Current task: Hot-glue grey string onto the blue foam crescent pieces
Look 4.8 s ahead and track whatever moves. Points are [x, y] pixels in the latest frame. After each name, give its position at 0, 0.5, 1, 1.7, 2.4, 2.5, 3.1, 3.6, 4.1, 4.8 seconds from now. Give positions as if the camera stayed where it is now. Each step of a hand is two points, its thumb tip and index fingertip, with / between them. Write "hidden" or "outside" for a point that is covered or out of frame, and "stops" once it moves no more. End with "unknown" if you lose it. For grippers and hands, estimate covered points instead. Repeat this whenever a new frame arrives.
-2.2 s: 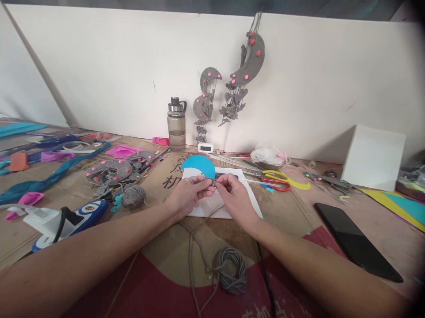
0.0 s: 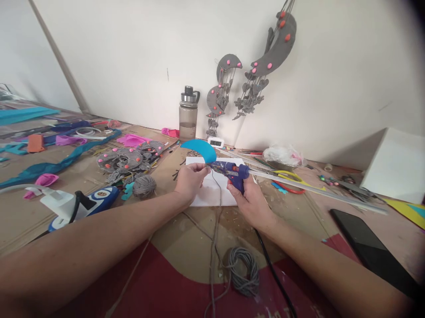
blue foam crescent: [201, 147] [199, 146] [194, 145] [205, 147] [215, 151] [215, 151] [216, 151] [221, 153] [237, 169] [242, 167]
left hand: [212, 168]/[209, 171] [211, 166]/[208, 169] [209, 163]/[206, 168] [217, 168]/[214, 172] [223, 173]/[218, 177] [223, 174]/[219, 177] [225, 174]/[221, 179] [225, 175]/[217, 174] [226, 178]/[220, 179] [228, 175]/[224, 180]
right hand: [230, 184]/[229, 174] [232, 184]/[231, 176] [234, 182]/[234, 175] [240, 175]/[243, 175] [231, 174]/[231, 181] [232, 174]/[231, 181] [230, 176]/[231, 180] [229, 176]/[228, 179] [227, 179]/[226, 181] [227, 178]/[227, 183]

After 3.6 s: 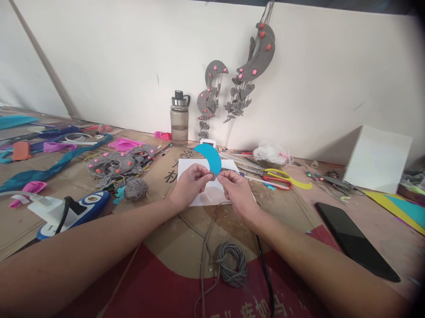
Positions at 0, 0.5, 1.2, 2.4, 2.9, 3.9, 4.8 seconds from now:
blue foam crescent: [211, 154] [226, 169] [231, 166] [211, 154] [209, 153] [204, 151] [206, 156]
blue hot glue gun: hidden hidden hidden [228, 174] [251, 152] [221, 166] [218, 169]
left hand: [215, 174]/[207, 174] [216, 177]/[210, 179] [217, 175]/[214, 179] [201, 165]/[202, 168] [201, 165]/[200, 168] [199, 163]/[198, 168] [200, 167]/[200, 172]
right hand: [219, 175]/[218, 178] [217, 178]/[216, 180] [217, 177]/[217, 183] [233, 183]/[239, 177] [252, 163]/[254, 162] [216, 176]/[218, 166] [216, 181]/[219, 167]

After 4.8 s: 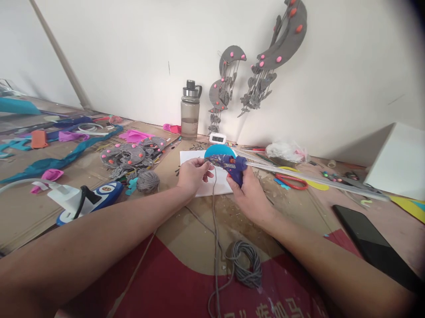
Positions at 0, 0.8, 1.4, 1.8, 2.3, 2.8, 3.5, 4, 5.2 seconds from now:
blue foam crescent: [219, 150] [215, 144] [225, 146] [236, 156] [240, 157] [242, 158] [244, 159] [223, 162] [205, 148]
grey string: [214, 221] [215, 219] [215, 218] [216, 220] [221, 220] [223, 222] [224, 221] [225, 229] [237, 222]
left hand: [213, 162]/[212, 167] [208, 158]/[207, 161] [215, 159]/[214, 163] [225, 167]/[221, 172] [226, 168]/[223, 171] [225, 168]/[222, 172] [225, 167]/[224, 174] [230, 173]/[225, 176] [223, 166]/[220, 170]
right hand: [230, 177]/[233, 162] [232, 175]/[235, 161] [238, 170]/[245, 171] [223, 170]/[226, 167] [230, 168]/[229, 172] [233, 166]/[230, 171] [231, 169]/[230, 174] [231, 172]/[229, 177] [240, 164]/[239, 166]

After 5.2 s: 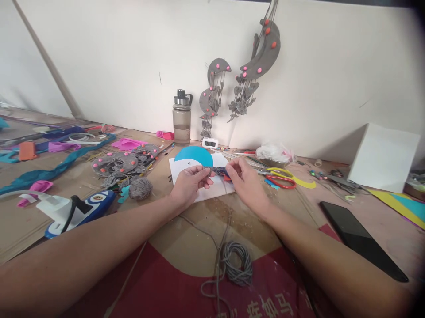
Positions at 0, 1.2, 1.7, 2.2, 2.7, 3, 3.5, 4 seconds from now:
blue foam crescent: [195, 154] [194, 147] [185, 144] [200, 147] [202, 139] [198, 146] stops
blue hot glue gun: [223, 173] [234, 156] [237, 161] [260, 173] [268, 148] [237, 147] [232, 165] [230, 168]
grey string: [228, 223] [225, 216] [207, 218] [207, 218] [207, 215] stops
white paper sheet: [207, 180] [201, 177] [204, 175] [221, 183] [229, 191] [225, 191] stops
left hand: [213, 169]/[210, 174] [206, 166]/[205, 169] [196, 161]/[196, 164] [210, 165]/[210, 169] [213, 161]/[213, 165] [210, 164]/[209, 168] stops
right hand: [229, 167]/[228, 169] [228, 170]/[228, 165] [233, 170]/[233, 164] [253, 183]/[255, 180] [257, 164]/[259, 158] [232, 161]/[231, 157] [228, 175]/[228, 171] [226, 177]/[226, 171]

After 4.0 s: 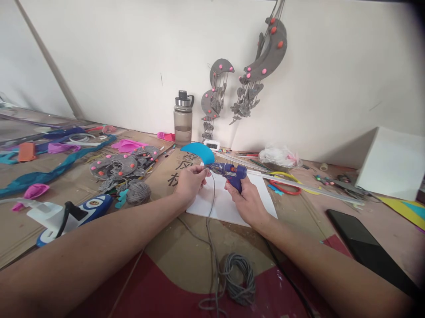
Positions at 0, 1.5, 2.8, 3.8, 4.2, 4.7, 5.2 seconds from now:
blue foam crescent: [200, 150] [194, 149] [210, 153] [214, 156] [214, 156] [214, 156] [216, 158]
grey string: [207, 222] [208, 222] [208, 225] [226, 235] stops
left hand: [211, 169]/[209, 173] [208, 167]/[205, 170] [219, 176]/[218, 177] [224, 177]/[223, 179] [225, 178]/[223, 181] [225, 178]/[223, 184] [226, 180]/[217, 179]
right hand: [228, 183]/[228, 176] [230, 183]/[230, 173] [223, 183]/[226, 179] [231, 178]/[232, 182] [231, 178]/[233, 183] [230, 179]/[228, 180] [230, 180]/[230, 182]

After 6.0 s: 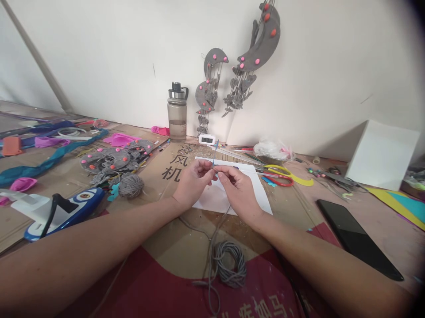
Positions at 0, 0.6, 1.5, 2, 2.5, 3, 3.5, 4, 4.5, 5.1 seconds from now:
blue foam crescent: [213, 162] [231, 159] [227, 155] [216, 147] [217, 148] [216, 147] [219, 149] [216, 150] [214, 151] [219, 150]
blue hot glue gun: hidden hidden [221, 169] [221, 169] [238, 164] [253, 160] [257, 158] [241, 165] [243, 162] [235, 168]
grey string: [220, 223] [218, 224] [224, 223] [221, 216] [219, 215] [219, 210] [220, 215] stops
left hand: [217, 171]/[211, 167] [216, 171]/[211, 172] [215, 167]/[214, 172] [207, 162]/[206, 165] stops
right hand: [220, 173]/[215, 169] [220, 174]/[219, 176] [221, 174]/[219, 178] [228, 167]/[230, 174] unknown

